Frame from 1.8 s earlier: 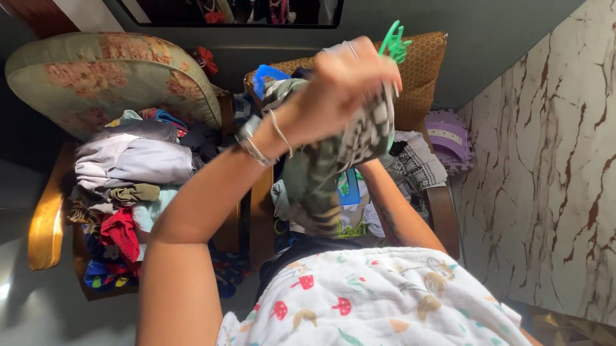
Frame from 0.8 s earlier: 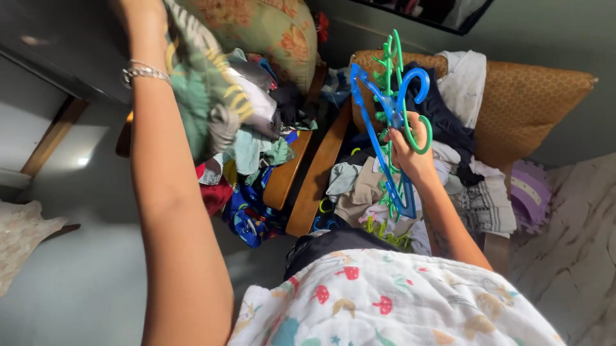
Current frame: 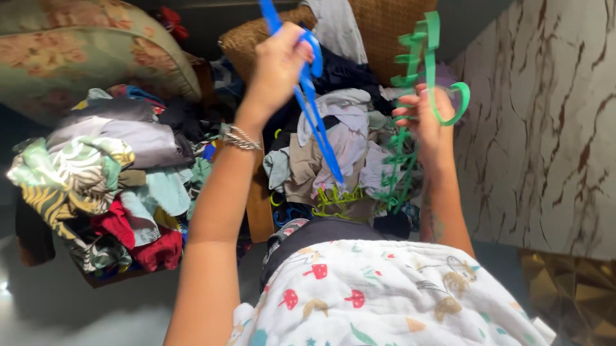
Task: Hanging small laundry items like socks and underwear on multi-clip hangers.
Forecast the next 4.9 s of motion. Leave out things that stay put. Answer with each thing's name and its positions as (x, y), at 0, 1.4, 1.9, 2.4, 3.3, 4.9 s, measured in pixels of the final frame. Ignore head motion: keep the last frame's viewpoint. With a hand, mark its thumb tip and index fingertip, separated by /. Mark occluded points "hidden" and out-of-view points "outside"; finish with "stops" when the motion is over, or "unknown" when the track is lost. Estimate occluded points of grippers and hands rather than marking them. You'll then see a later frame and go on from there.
blue plastic hanger: (306, 91) (448, 140) (471, 151) (483, 140) (374, 106) hidden
dark green clip hanger: (416, 115) (435, 149) (463, 157) (466, 136) (392, 121) hidden
lime green clip hanger: (337, 202) (337, 202) (365, 203) (414, 74) (487, 342) hidden
pink and white sock: (348, 159) (348, 159) (348, 159) (372, 49) hidden outside
pale lilac-white garment: (346, 130) (346, 130) (346, 130) (361, 125) (312, 143) hidden
left hand: (311, 44)/(308, 44) (327, 169)/(322, 168) (345, 216)/(342, 215) (341, 67)/(361, 68) (175, 10)/outside outside
right hand: (419, 95)/(410, 91) (471, 127)/(457, 107) (475, 158)/(485, 125) (521, 122)/(500, 93) (407, 147)/(383, 144) unknown

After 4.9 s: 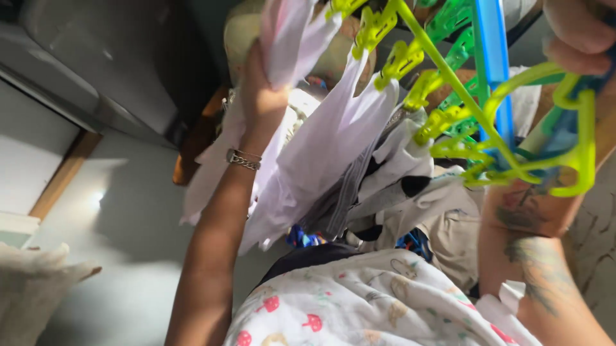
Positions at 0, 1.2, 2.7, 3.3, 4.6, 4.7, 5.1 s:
blue plastic hanger: hidden (395, 12) outside outside outside outside outside
dark green clip hanger: hidden (362, 19) (323, 3) outside outside outside outside
lime green clip hanger: hidden (350, 25) (310, 5) outside outside outside outside
pink and white sock: (265, 67) (245, 63) (250, 62) (214, 76) (214, 76) (214, 76) hidden
long white sock: hidden (259, 66) (249, 54) (244, 43) (239, 41) (218, 86) (218, 86)
pale lilac-white garment: hidden (284, 79) (280, 70) (270, 51) (254, 41) (250, 38) (256, 52)
gray striped sock: hidden (318, 101) (317, 83) hidden hidden hidden hidden
white sock with black patches: hidden (344, 105) (326, 89) (321, 71) (307, 73) (304, 71) (300, 74)
white sock with lettering: hidden (371, 129) (347, 96) (344, 79) (334, 73) (331, 71) (325, 72)
left hand: (291, 76)/(260, 40) (303, 42)/(309, 32) (281, 18)/(286, 11) outside outside outside (275, 16)/(286, 12)

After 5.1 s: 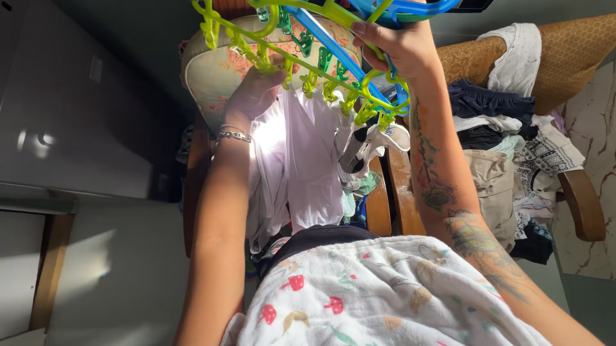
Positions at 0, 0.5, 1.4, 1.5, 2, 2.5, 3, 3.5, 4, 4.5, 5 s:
blue plastic hanger: (345, 43) (340, 41) (343, 42) (343, 43) (328, 40) (324, 44) (329, 46) (326, 47) (331, 53) (340, 56) (339, 60)
dark green clip hanger: (316, 50) (311, 48) (311, 52) (311, 52) (301, 51) (301, 52) (304, 49) (296, 35) (304, 46) (315, 54) (318, 55)
lime green clip hanger: (303, 56) (296, 56) (297, 57) (294, 57) (283, 55) (285, 56) (293, 57) (292, 52) (300, 59) (316, 60) (315, 62)
pale lilac-white garment: (311, 154) (311, 159) (311, 161) (311, 162) (302, 170) (308, 197) stops
gray striped sock: hidden hidden (331, 144) (328, 145) (316, 133) (306, 129) (307, 127) hidden hidden hidden hidden
white sock with black patches: (354, 149) (352, 145) (353, 149) (352, 148) (343, 147) (336, 147) (335, 145) (300, 123) (314, 137) (314, 135) (314, 126)
white sock with lettering: (387, 140) (385, 138) (387, 142) (386, 142) (375, 141) (371, 146) (368, 147) (341, 147) (350, 148) stops
left hand: (283, 74)/(290, 61) (275, 68)/(276, 50) (294, 84)/(297, 72) (293, 84)/(294, 70) (285, 76)/(281, 62) (304, 97)/(298, 63) (314, 96)/(312, 76) (286, 67)/(284, 44) (316, 108)/(313, 84) (311, 94)/(303, 84) (314, 88)/(308, 84)
right hand: (356, 28)/(361, 19) (354, 25)/(356, 19) (352, 28)/(357, 14) (351, 29)/(356, 15) (340, 25)/(346, 12) (340, 21)/(344, 12) (343, 16)/(347, 10) outside/(347, 4) outside/(342, 3) (342, 8)/(337, 22) (333, 28)/(328, 34)

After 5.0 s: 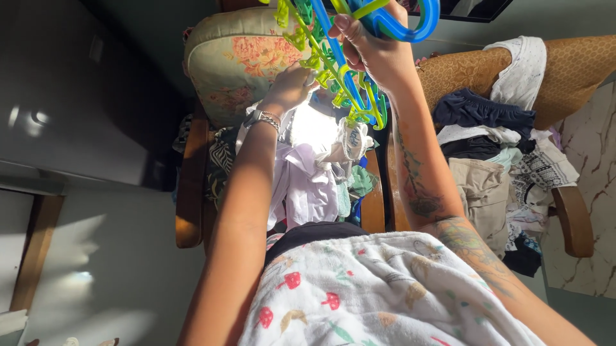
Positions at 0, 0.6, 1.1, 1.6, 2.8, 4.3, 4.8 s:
blue plastic hanger: (346, 53) (332, 53) (313, 53) (305, 47) hidden hidden hidden
dark green clip hanger: (325, 46) (304, 48) (288, 54) (280, 48) hidden hidden hidden
lime green clip hanger: (322, 53) (304, 57) (280, 58) (270, 53) hidden hidden hidden
white sock with black patches: (316, 120) (307, 125) (301, 130) (290, 126) (281, 144) hidden hidden
white sock with lettering: (350, 144) (352, 143) (346, 142) (343, 138) (312, 128) stops
left hand: (317, 83)/(312, 79) (315, 95)/(317, 81) (308, 95)/(308, 79) (304, 83)/(305, 64) (313, 95)/(311, 76) (301, 94)/(298, 88) (293, 85)/(297, 76)
right hand: (342, 19)/(337, 25) outside/(332, 22) (312, 9)/(307, 28) outside/(300, 15) unknown

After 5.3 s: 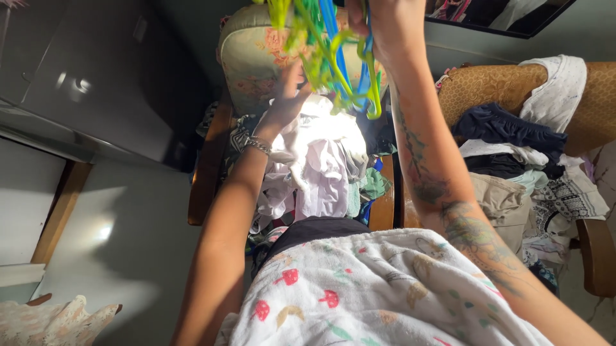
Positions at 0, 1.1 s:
blue plastic hanger: (339, 48) outside
dark green clip hanger: (318, 37) (177, 342)
lime green clip hanger: (322, 53) outside
left hand: (313, 85)/(303, 58) outside
right hand: outside outside/(137, 336)

